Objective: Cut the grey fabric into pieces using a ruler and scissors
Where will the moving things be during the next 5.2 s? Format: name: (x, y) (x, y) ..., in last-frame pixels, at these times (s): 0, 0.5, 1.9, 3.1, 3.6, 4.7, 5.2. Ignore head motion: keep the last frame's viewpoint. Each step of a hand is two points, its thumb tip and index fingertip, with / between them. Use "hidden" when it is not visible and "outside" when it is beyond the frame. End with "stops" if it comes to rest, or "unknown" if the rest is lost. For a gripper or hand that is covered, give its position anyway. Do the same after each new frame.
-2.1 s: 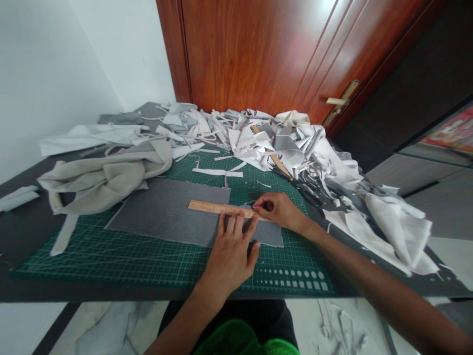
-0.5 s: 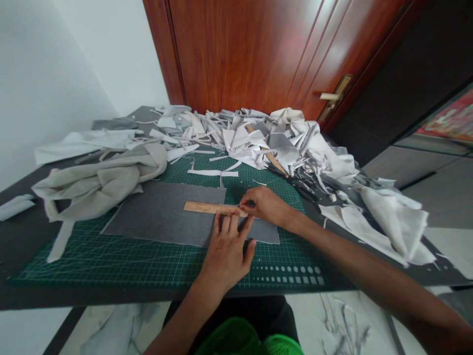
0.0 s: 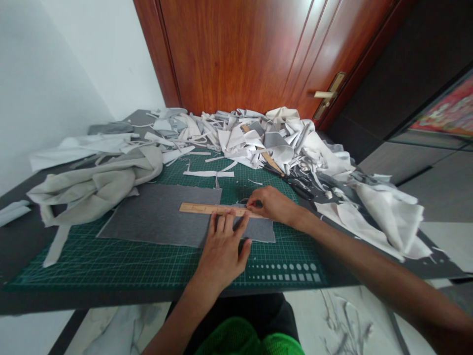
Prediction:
long wooden ruler: (229, 211) (229, 211) (237, 231) (145, 208) stops
black tailor's scissors: (294, 182) (294, 182) (289, 178) (297, 165) (279, 188) (295, 191) (321, 226)
small grey fabric rectangle: (251, 228) (251, 228) (251, 228) (251, 228) (245, 221) (244, 235) (232, 238)
small pink chalk: (248, 207) (263, 208) (286, 192) stops
left hand: (248, 239)/(249, 216) (247, 240)/(250, 214) (241, 234)/(241, 223) (234, 216)/(226, 207) (234, 216)/(233, 207) (247, 221)/(247, 225) (267, 280)/(267, 246)
right hand: (249, 207)/(248, 211) (264, 208)/(262, 213) (297, 185)/(299, 178) (300, 179)/(306, 177) (288, 200)/(291, 194) (302, 206)/(306, 210) (340, 240)/(346, 249)

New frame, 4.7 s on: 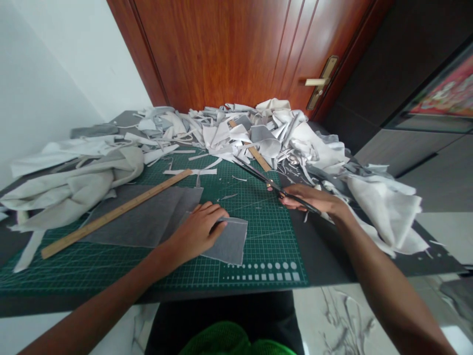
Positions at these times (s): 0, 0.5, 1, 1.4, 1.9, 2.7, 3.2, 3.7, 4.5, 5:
black tailor's scissors: (273, 188) (302, 224) (301, 244) (300, 250) (297, 254) (285, 257) (284, 258) stops
small grey fabric rectangle: (217, 237) (208, 239) (211, 245) (208, 246) (208, 247) (212, 249) stops
left hand: (225, 222)/(227, 225) (241, 283)/(243, 247) (232, 296)/(237, 275) (224, 279)/(233, 270) (212, 275)/(239, 249) (216, 274)/(242, 254) (218, 273)/(243, 254) stops
right hand: (280, 204)/(288, 207) (319, 239)/(329, 248) (326, 260)/(339, 270) (326, 274)/(344, 276) (320, 275)/(339, 287) (306, 276)/(328, 287) (303, 277)/(327, 287) stops

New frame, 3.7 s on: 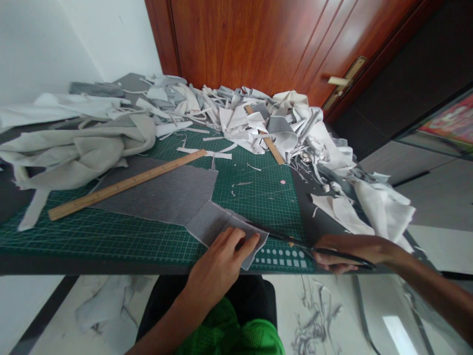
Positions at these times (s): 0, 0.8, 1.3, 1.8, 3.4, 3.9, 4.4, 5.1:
black tailor's scissors: (295, 245) (294, 245) (293, 246) (292, 248) (292, 248) (293, 248) (292, 247) (281, 243)

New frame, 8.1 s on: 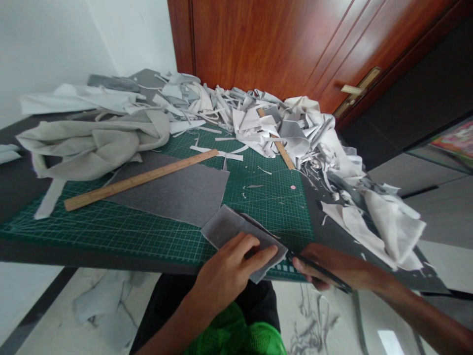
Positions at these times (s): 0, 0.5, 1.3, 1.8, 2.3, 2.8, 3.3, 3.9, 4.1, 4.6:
black tailor's scissors: (286, 250) (286, 249) (285, 248) (275, 237) (271, 234) (271, 234) (266, 231) (268, 228) (283, 208) (278, 167)
small grey fabric rectangle: (242, 238) (242, 238) (242, 238) (244, 239) (244, 240) (243, 241) (245, 243) (244, 242) (241, 243) (247, 251)
left hand: (248, 254)/(274, 251) (249, 254)/(274, 251) (251, 255)/(275, 252) (255, 259)/(277, 255) (256, 260)/(277, 256) (257, 261)/(277, 256) (257, 263)/(277, 262) (245, 262)/(275, 252) (244, 270)/(275, 252) (261, 318)/(278, 260)
right hand: (294, 264)/(317, 284) (295, 264)/(316, 281) (295, 264)/(320, 277) (288, 259)/(314, 269) (279, 254)/(308, 270) (281, 262)/(311, 272) (277, 251)/(308, 269) (282, 250)/(309, 265) (293, 229)/(312, 246) (286, 180)/(295, 184)

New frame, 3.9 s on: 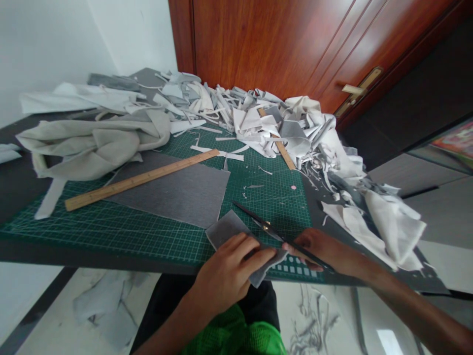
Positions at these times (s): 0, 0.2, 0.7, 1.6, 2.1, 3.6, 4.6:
black tailor's scissors: (269, 229) (283, 209) (279, 167) (287, 168) (287, 169) (286, 174) (281, 182)
small grey fabric rectangle: (245, 243) (242, 243) (248, 252) (245, 249) (244, 249) (242, 225) (240, 212)
left hand: (245, 263)/(276, 253) (245, 271)/(276, 253) (262, 319)/(279, 261) (252, 238)/(245, 235) (263, 257)/(260, 242) (253, 200)/(251, 200) (243, 190)/(247, 172)
right hand: (282, 250)/(310, 266) (294, 230)/(313, 247) (287, 180)/(296, 185) (294, 181)/(302, 186) (293, 182)/(302, 187) (289, 188)/(300, 190) (293, 192)/(298, 189)

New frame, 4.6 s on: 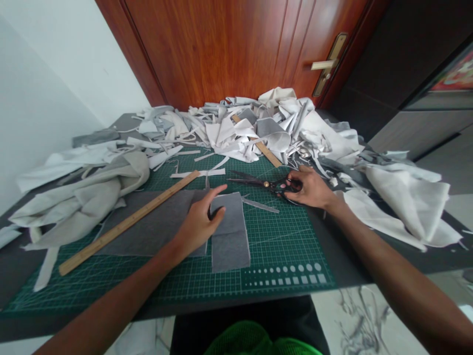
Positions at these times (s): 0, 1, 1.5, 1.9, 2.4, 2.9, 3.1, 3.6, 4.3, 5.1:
black tailor's scissors: (269, 185) (271, 181) (270, 187) (269, 197) (271, 197) (269, 201) stops
small grey fabric rectangle: (229, 232) (231, 245) (226, 240) stops
left hand: (226, 208)/(228, 188) (237, 214)/(236, 215) (231, 210)/(232, 216) (228, 207)/(230, 209) (226, 206)/(229, 207) (227, 208)/(231, 210) (227, 207)/(232, 209) (227, 207)/(231, 214) (227, 207)/(233, 211) (233, 209)/(236, 204)
right hand: (283, 192)/(289, 187) (279, 193)/(289, 190) (280, 198)/(291, 194) (280, 206)/(291, 200) (284, 206)/(293, 200) (284, 208)/(292, 203) (283, 209)/(293, 203) (284, 209)/(293, 204) (287, 207)/(297, 202) (289, 205)/(299, 202)

